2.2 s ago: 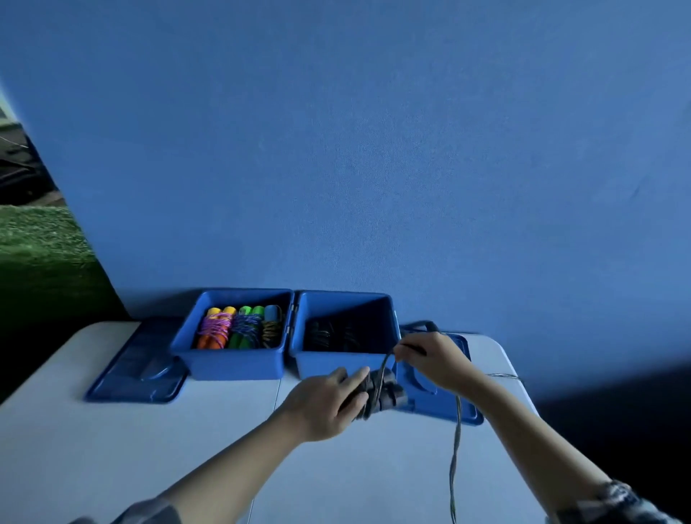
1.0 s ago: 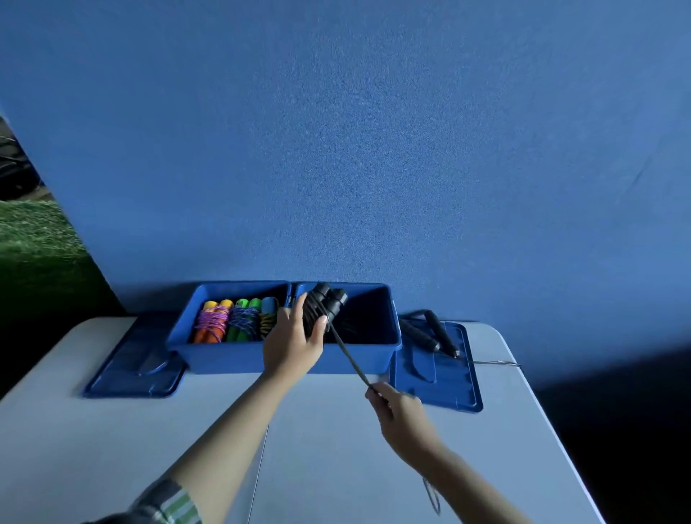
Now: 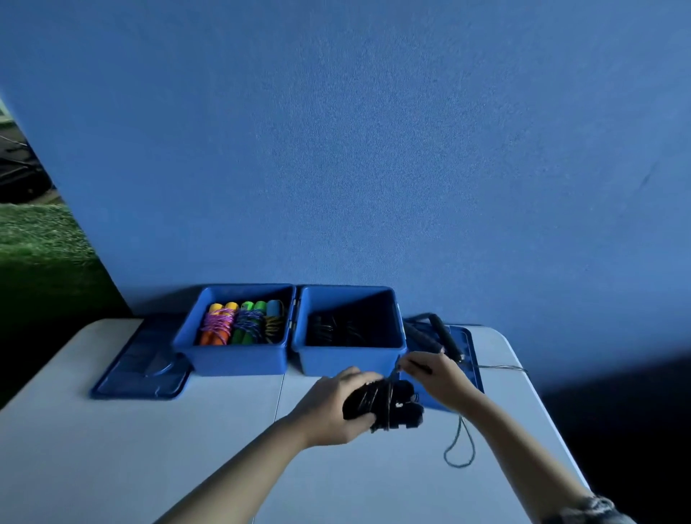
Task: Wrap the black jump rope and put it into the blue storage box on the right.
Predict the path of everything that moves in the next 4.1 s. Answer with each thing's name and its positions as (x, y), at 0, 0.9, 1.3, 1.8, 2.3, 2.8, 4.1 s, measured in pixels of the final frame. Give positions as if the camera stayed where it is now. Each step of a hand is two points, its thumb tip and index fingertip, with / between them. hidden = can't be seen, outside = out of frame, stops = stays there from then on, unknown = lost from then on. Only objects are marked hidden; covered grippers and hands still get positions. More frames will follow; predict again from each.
black jump rope: (380, 403) (336, 357) (347, 373) (364, 399) (377, 413) (381, 405) (372, 380)
left hand: (372, 415)/(383, 377) (335, 366)/(322, 342) (339, 382)/(333, 352) (356, 412)/(360, 378) (367, 428)/(380, 384) (387, 406)/(391, 369) (367, 365)/(368, 346)
right hand: (401, 367)/(399, 376) (384, 416)/(377, 407) (400, 420)/(402, 432) (398, 392)/(390, 399) (396, 371)/(402, 366) (399, 374)/(407, 375) (383, 382)/(368, 370)

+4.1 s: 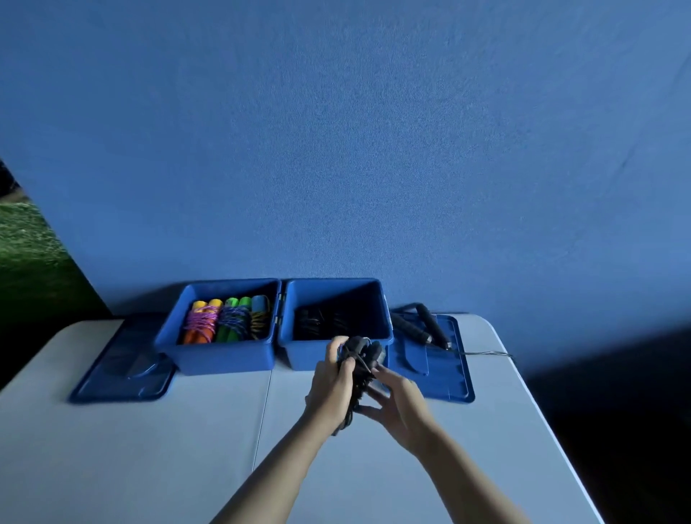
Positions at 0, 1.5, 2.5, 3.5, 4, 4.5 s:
black jump rope: (358, 373) (370, 318) (352, 327) (369, 322) hidden hidden
black jump rope: (422, 326) (422, 326) (422, 326) (422, 326) (425, 322) (441, 339)
left hand: (353, 358)/(354, 338) (364, 307)/(361, 310) (341, 325)/(340, 308) (365, 312)/(365, 304) (400, 332)/(405, 322) (419, 341)/(435, 333)
right hand: (369, 373)/(354, 362) (370, 320)/(370, 312) (367, 322)/(360, 321) (373, 318)/(368, 314) (438, 341)/(436, 325) (461, 353)/(455, 343)

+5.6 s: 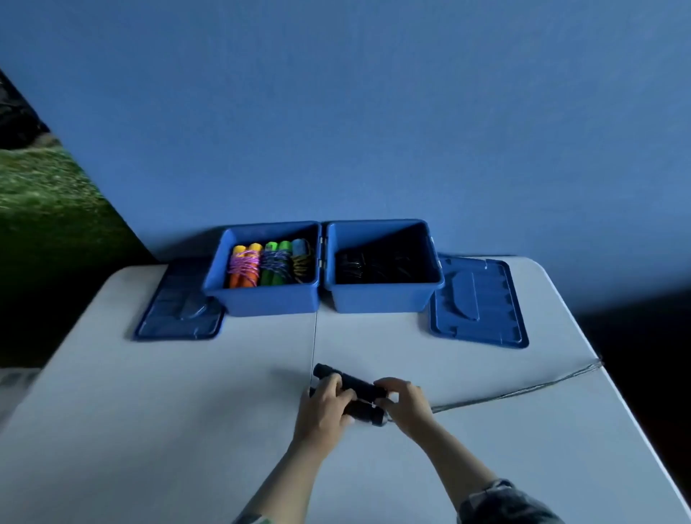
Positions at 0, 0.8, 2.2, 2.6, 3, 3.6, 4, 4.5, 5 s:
black jump rope: (351, 395) (353, 401) (334, 227) (312, 241) (232, 237) (364, 281) (380, 313) (380, 268) (311, 211)
left hand: (349, 419)/(352, 402) (342, 414)/(349, 380) (348, 237)/(360, 217) (314, 235)/(322, 214) (248, 245)/(248, 225) (355, 289)/(374, 257) (378, 323)/(376, 257) (361, 278)/(363, 239) (297, 218)/(288, 202)
right hand: (380, 403)/(374, 388) (386, 415)/(388, 404) (386, 258)/(372, 268) (350, 296)/(359, 331) (392, 313)/(392, 320) (391, 255)/(388, 256) (402, 252)/(401, 255) (404, 297)/(400, 307) (374, 328)/(363, 329)

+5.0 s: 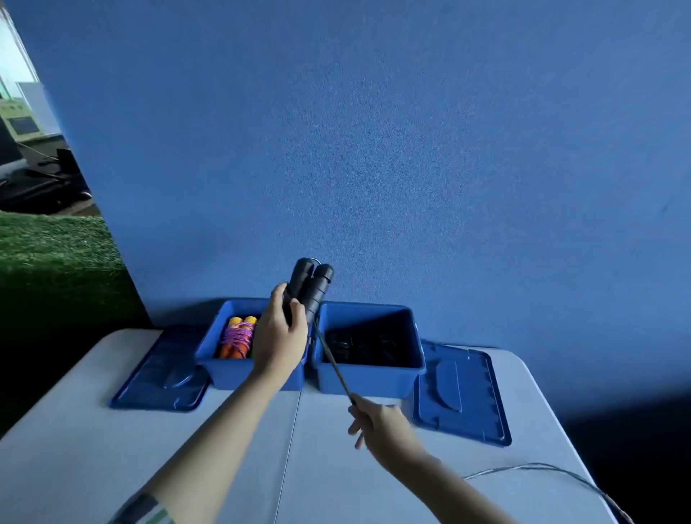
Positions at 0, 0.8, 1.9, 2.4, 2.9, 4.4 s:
black jump rope: (306, 294) (336, 357) (334, 328) (305, 326) (344, 375) (333, 342)
left hand: (293, 299)/(287, 285) (327, 360)/(320, 343) (337, 345)/(317, 307) (314, 330)/(288, 316) (327, 378)/(337, 347) (322, 346)/(314, 327)
right hand: (353, 409)/(343, 410) (348, 373)/(356, 385) (364, 384)/(356, 394) (331, 429)/(339, 449) (357, 390)/(350, 401) (354, 413)/(344, 389)

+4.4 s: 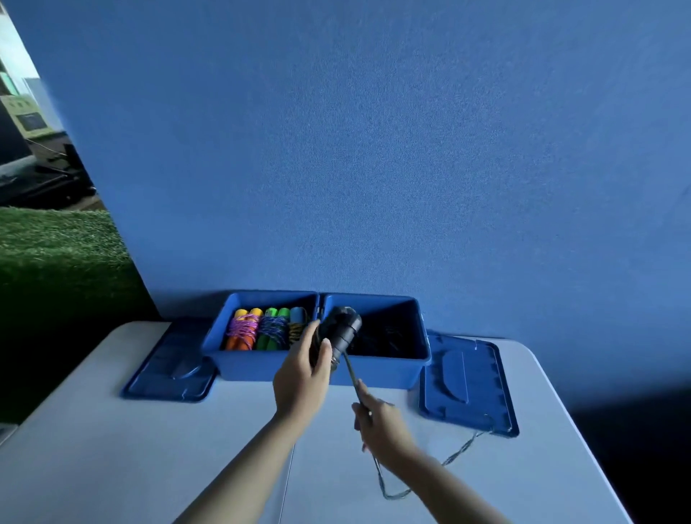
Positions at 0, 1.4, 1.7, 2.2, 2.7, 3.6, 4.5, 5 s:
black jump rope: (337, 334) (369, 415) (367, 402) (348, 344) (338, 324) (353, 402) (352, 351) (329, 367)
left hand: (325, 338)/(317, 319) (370, 431)/(372, 381) (367, 413)/(364, 368) (348, 356)/(333, 326) (335, 330)/(322, 306) (347, 405)/(350, 366) (350, 360)/(343, 332) (327, 373)/(317, 347)
right hand: (358, 404)/(348, 380) (376, 373)/(376, 384) (381, 370)/(395, 388) (367, 368)/(364, 380) (369, 369)/(365, 383) (372, 377)/(375, 388) (376, 397)/(368, 393) (363, 424)/(366, 422)

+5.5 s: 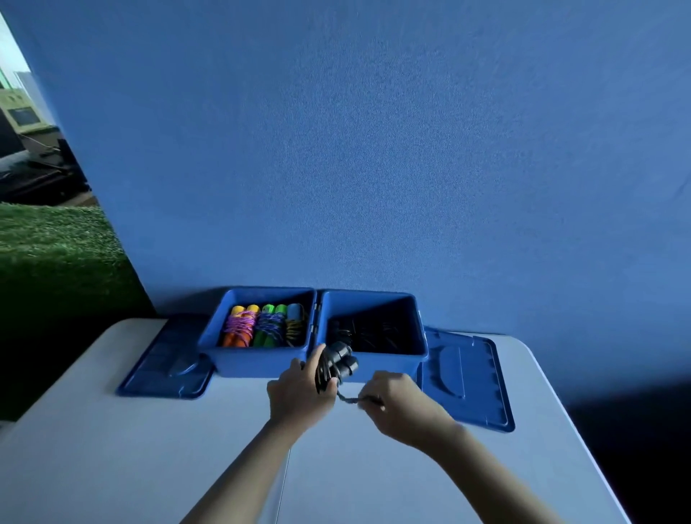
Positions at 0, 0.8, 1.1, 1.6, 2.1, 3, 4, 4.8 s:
black jump rope: (334, 365) (370, 394) (373, 392) (368, 394) (359, 390) (350, 377) (357, 336) (345, 326)
left hand: (329, 373)/(319, 341) (382, 405)/(368, 365) (379, 399)/(379, 368) (369, 393)/(362, 367) (360, 378)/(347, 366) (348, 358)/(341, 352) (357, 315)/(340, 306) (347, 327)/(329, 321)
right hand: (361, 397)/(368, 408) (381, 360)/(384, 352) (380, 361)/(383, 356) (389, 386)/(379, 379) (386, 394)/(372, 382) (364, 382)/(351, 370) (365, 337)/(361, 320) (352, 330)/(351, 319)

